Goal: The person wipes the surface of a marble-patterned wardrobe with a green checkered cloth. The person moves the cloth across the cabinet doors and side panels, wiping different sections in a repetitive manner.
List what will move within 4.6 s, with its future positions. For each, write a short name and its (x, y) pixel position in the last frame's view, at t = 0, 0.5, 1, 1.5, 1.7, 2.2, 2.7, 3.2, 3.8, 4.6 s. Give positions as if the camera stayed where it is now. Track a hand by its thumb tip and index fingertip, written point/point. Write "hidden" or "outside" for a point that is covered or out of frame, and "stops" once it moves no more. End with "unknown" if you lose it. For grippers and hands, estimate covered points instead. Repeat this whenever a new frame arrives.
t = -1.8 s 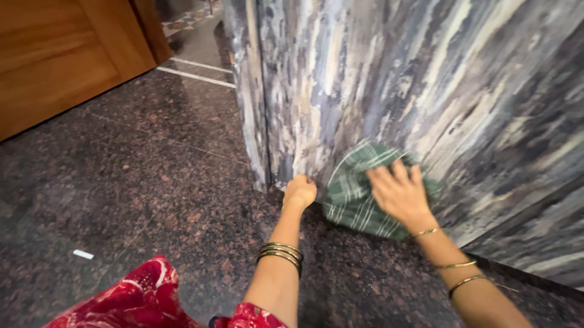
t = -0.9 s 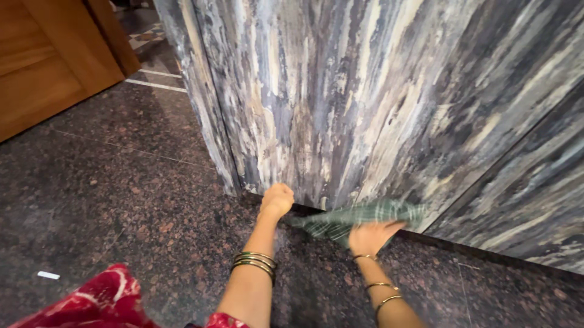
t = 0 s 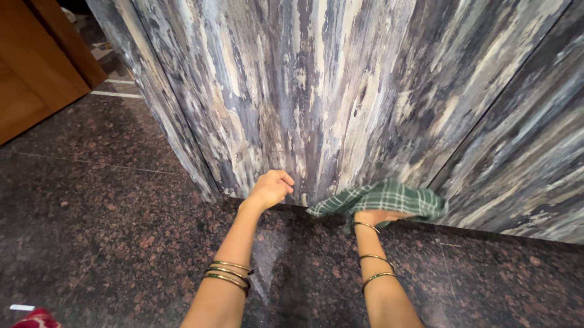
green checkered cloth: (381, 200) (295, 245) (304, 228) (311, 195) (300, 204) (294, 188) (411, 154) (379, 186) (361, 203) (372, 201)
left hand: (281, 187)/(290, 183) (275, 193)/(280, 188) (299, 206)/(288, 194) (269, 173)/(269, 170) (295, 171)/(291, 162) (302, 160)/(296, 150) (284, 158)/(272, 123) (280, 186)/(275, 129) (281, 188)/(278, 132) (269, 196)/(264, 140)
right hand: (388, 184)/(406, 191) (297, 234)/(301, 222) (304, 217)/(312, 193) (306, 174)/(319, 162) (299, 161)/(311, 156) (300, 183)/(313, 143) (379, 161)/(411, 151) (412, 174)/(435, 199) (397, 200)/(418, 215) (365, 204)/(338, 193)

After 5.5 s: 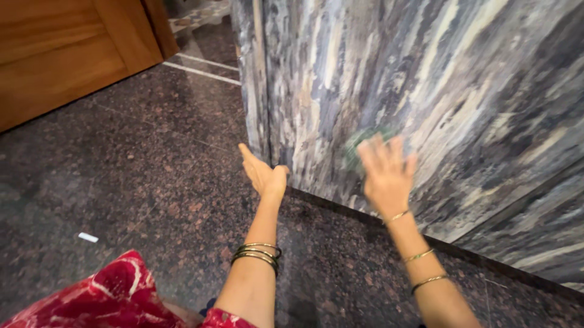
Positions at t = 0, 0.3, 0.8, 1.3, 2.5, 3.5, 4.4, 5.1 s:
green checkered cloth: (370, 149) (339, 158) (326, 152) (309, 201) (287, 146) outside outside (242, 78)
left hand: (285, 169)/(241, 146) (274, 174)/(247, 150) (265, 169)/(242, 142) (254, 170)/(247, 141) (248, 140)/(246, 130) outside outside (230, 120)/(235, 121)
right hand: (374, 170)/(364, 148) (351, 179)/(333, 161) (330, 166)/(316, 144) (304, 207)/(287, 191) (299, 149)/(301, 122) outside outside (250, 45)/(263, 12)

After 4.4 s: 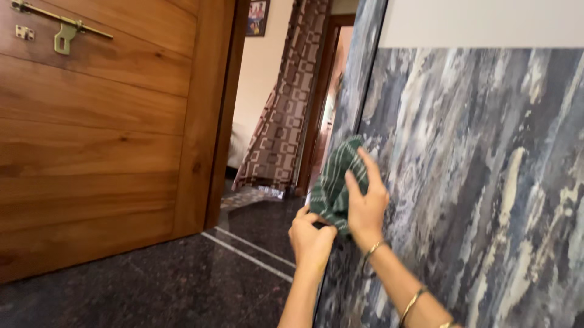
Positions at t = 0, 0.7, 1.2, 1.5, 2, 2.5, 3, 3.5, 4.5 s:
green checkered cloth: (339, 184) (308, 278) outside outside outside outside (352, 100) (332, 99) (306, 249)
left hand: (333, 227)/(331, 221) (280, 311)/(281, 312) outside outside outside (278, 323)/(278, 314) (331, 186)/(311, 161) (320, 193)/(300, 163) (283, 280)/(280, 243)
right hand: (349, 173)/(362, 151) (332, 262)/(345, 241) outside outside outside outside (359, 99)/(352, 69) (331, 128)/(319, 98) (319, 265)/(291, 245)

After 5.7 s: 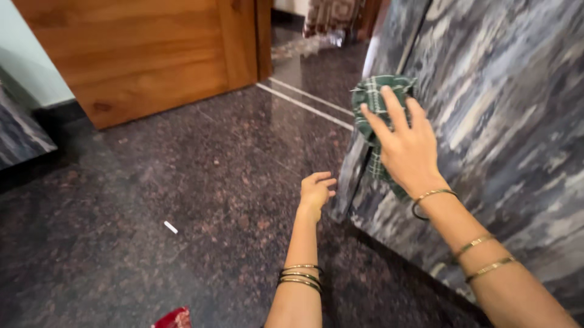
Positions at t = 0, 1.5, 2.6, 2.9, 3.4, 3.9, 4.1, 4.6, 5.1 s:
green checkered cloth: (383, 118) (401, 229) hidden hidden hidden hidden hidden hidden hidden
left hand: (326, 187)/(329, 175) (356, 165)/(362, 158) unknown
right hand: (389, 138)/(366, 114) (416, 210)/(405, 198) unknown

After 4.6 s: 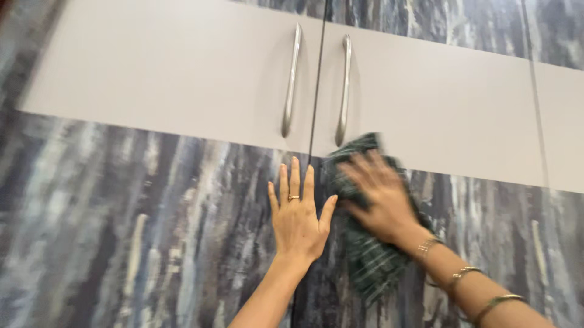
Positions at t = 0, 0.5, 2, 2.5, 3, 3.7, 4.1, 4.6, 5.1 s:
green checkered cloth: (374, 214) (466, 240) hidden hidden (538, 297) (383, 265) (389, 253) (523, 230) outside
left hand: (332, 198)/(305, 165) (420, 235)/(393, 188) unknown
right hand: (348, 203)/(350, 163) (437, 222)/(444, 182) unknown

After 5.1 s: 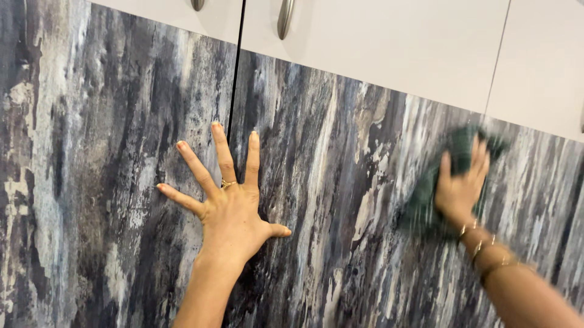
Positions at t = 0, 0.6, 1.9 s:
green checkered cloth: (449, 182) (438, 163) (303, 158)
left hand: (290, 235)/(251, 134) (289, 239)/(249, 136) (238, 265)/(187, 154)
right hand: (444, 156)/(480, 137) (416, 139)/(446, 108) (246, 164)/(251, 111)

